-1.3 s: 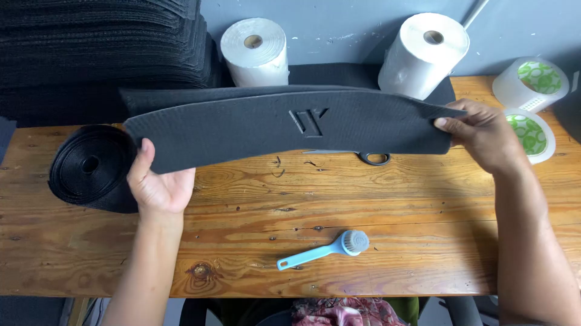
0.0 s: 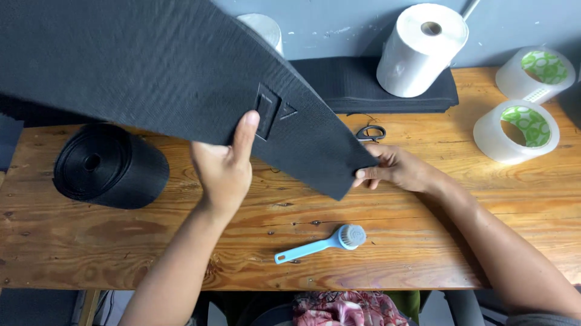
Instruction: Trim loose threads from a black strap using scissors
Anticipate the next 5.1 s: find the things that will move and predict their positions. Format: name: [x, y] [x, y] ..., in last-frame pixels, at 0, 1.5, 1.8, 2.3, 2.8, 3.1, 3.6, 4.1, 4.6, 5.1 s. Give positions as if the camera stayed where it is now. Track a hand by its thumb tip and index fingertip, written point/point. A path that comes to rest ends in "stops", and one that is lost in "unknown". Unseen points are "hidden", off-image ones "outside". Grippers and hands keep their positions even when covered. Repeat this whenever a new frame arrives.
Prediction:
black strap with embossed logo: [254, 104] [320, 167] [328, 167] [319, 165] [310, 157] [307, 150] [324, 131] [333, 137] [331, 135] [329, 134]
left hand: [256, 118]/[223, 91] [299, 172]/[317, 168] [291, 169]/[315, 162] [284, 163]/[313, 156] [285, 153]/[296, 151] [281, 159]/[277, 145] [226, 145]/[201, 141] [216, 148]/[203, 141] [209, 143]/[206, 142] [206, 138]/[190, 153]
right hand: [356, 178]/[352, 170] [403, 176]/[396, 167] [409, 171]/[399, 160] [411, 150]/[414, 139] [403, 147]/[408, 141] [420, 133]/[427, 131] [436, 122]/[435, 114] [445, 126]/[449, 120] [448, 130]/[445, 119] [449, 129]/[444, 120]

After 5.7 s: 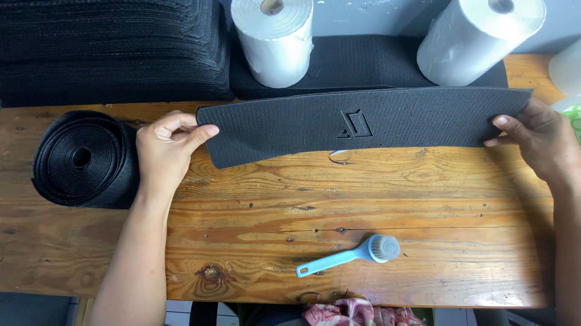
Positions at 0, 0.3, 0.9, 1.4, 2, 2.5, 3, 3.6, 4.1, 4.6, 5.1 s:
black strap with embossed logo: [360, 121] [359, 119] [354, 122] [354, 124] [354, 125] [352, 127] [350, 132] [356, 135] [356, 129] [338, 151] [313, 155]
left hand: [215, 128]/[204, 129] [214, 127]/[204, 130] [208, 126]/[195, 132] [209, 128]/[193, 137] [207, 127]/[190, 139] [207, 130]/[190, 144] [210, 136]/[189, 149] [217, 144]/[199, 151] [215, 137]/[202, 144] [196, 166]/[170, 178] [170, 165]/[164, 181]
right hand: [497, 118]/[493, 103] [495, 117]/[493, 101] [489, 118]/[484, 105] [491, 118]/[485, 107] [495, 120]/[486, 105] [494, 121]/[485, 111] [490, 123]/[487, 118] [494, 123]/[489, 117] [497, 120]/[495, 112] [480, 135]/[498, 144] [456, 137]/[475, 146]

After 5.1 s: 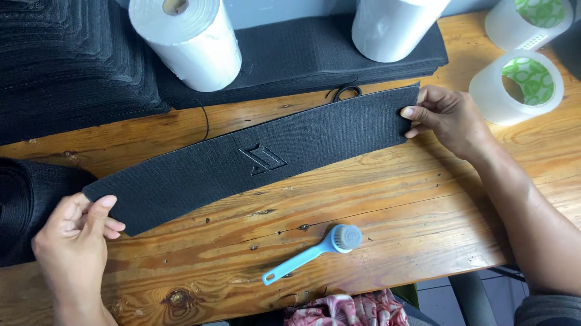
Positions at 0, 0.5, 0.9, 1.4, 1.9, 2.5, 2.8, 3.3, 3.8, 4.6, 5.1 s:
black strap with embossed logo: [261, 157] [262, 160] [263, 162] [236, 179] [238, 178] [222, 207] [213, 214] [159, 238] [149, 243] [143, 245] [141, 244]
black-handled scissors: [346, 93] [346, 93] [346, 93] [346, 93] [346, 93] [346, 93] [346, 93] [346, 93] [346, 93] [346, 93] [329, 121]
roll of black webbing: [36, 206] [36, 206] [36, 206] [36, 206] [36, 206] [49, 161] [20, 187] stops
left hand: [108, 196]/[105, 214] [115, 196]/[113, 210] [121, 195]/[113, 201] [151, 171]/[146, 161] [162, 156]/[155, 139] [58, 171]/[26, 126] [168, 170]/[152, 120] [268, 155]/[251, 160] [262, 155]/[242, 167] [258, 155]/[238, 162] [255, 154]/[235, 157]
right hand: [403, 111]/[422, 118] [402, 114]/[419, 122] [400, 117]/[416, 124] [372, 127]/[387, 134] [366, 114]/[396, 116] [344, 133]/[360, 139] [330, 137]/[360, 138] [282, 164]/[289, 168] [293, 175]/[294, 178] [290, 173]/[287, 168] [354, 126]/[353, 105]

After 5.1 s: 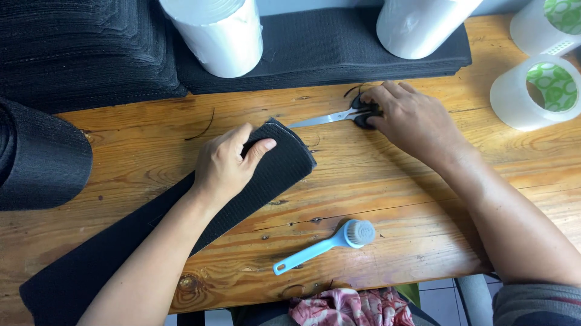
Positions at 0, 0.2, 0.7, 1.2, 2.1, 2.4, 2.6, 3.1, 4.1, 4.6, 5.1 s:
black strap with embossed logo: [156, 224] [155, 219] [155, 220] [161, 216] [157, 218] [158, 219] [158, 218] [152, 218] [143, 217] [138, 220] [135, 222]
black-handled scissors: [347, 114] [339, 124] [334, 127] [334, 127] [334, 127] [334, 127] [334, 127] [332, 128] [323, 118] [323, 153] [312, 160]
left hand: [273, 142]/[252, 144] [263, 136]/[249, 137] [268, 138]/[252, 138] [262, 134]/[247, 135] [264, 144]/[248, 130] [271, 142]/[250, 134] [269, 141]/[251, 133] [259, 138]/[245, 130] [249, 130]/[236, 122] [240, 121]/[229, 115] [242, 125]/[231, 115]
right hand: [371, 121]/[372, 99] [362, 134]/[368, 118] [305, 163]/[309, 174] [302, 161]/[314, 178] [303, 159]/[315, 175] [301, 159]/[309, 171] [303, 159]/[306, 167] [352, 134]/[362, 121] [330, 151]/[334, 135] [324, 181]/[342, 175] [312, 186]/[333, 183]

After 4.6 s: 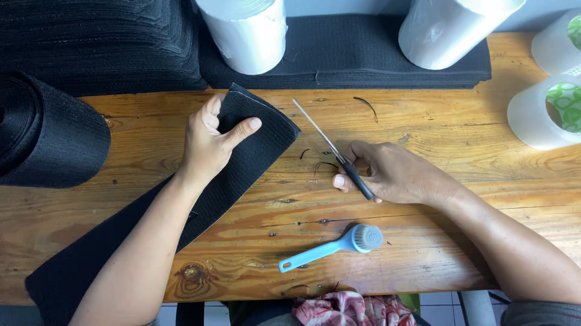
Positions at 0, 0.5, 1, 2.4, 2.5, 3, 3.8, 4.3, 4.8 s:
black-handled scissors: [337, 154] [326, 160] [325, 157] [321, 156] stops
left hand: [259, 116]/[248, 109] [260, 119]/[250, 109] [262, 119]/[252, 108] [261, 119]/[253, 108] [261, 119]/[252, 107] [266, 124]/[253, 114] [264, 124]/[251, 115] [265, 126]/[254, 118] [257, 118]/[248, 114]
right hand: [336, 182]/[354, 177] [324, 185]/[344, 185] [321, 184]/[340, 181] [319, 184]/[338, 182] [320, 184]/[338, 182] [319, 187]/[342, 171] stops

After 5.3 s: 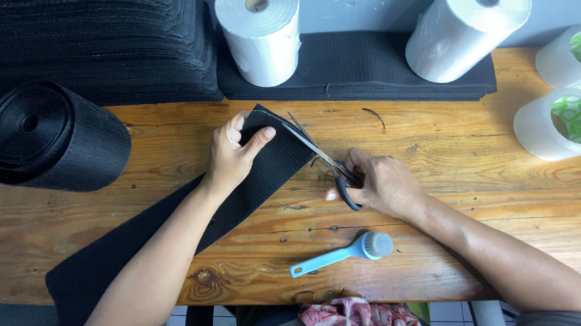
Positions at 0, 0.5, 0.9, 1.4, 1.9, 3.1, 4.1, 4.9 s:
left hand: [269, 128]/[261, 125] [272, 130]/[263, 129] [277, 130]/[267, 132] [276, 132]/[264, 130] [278, 135]/[268, 133] [286, 141]/[273, 138] [289, 142]/[276, 139] [294, 148]/[280, 148]

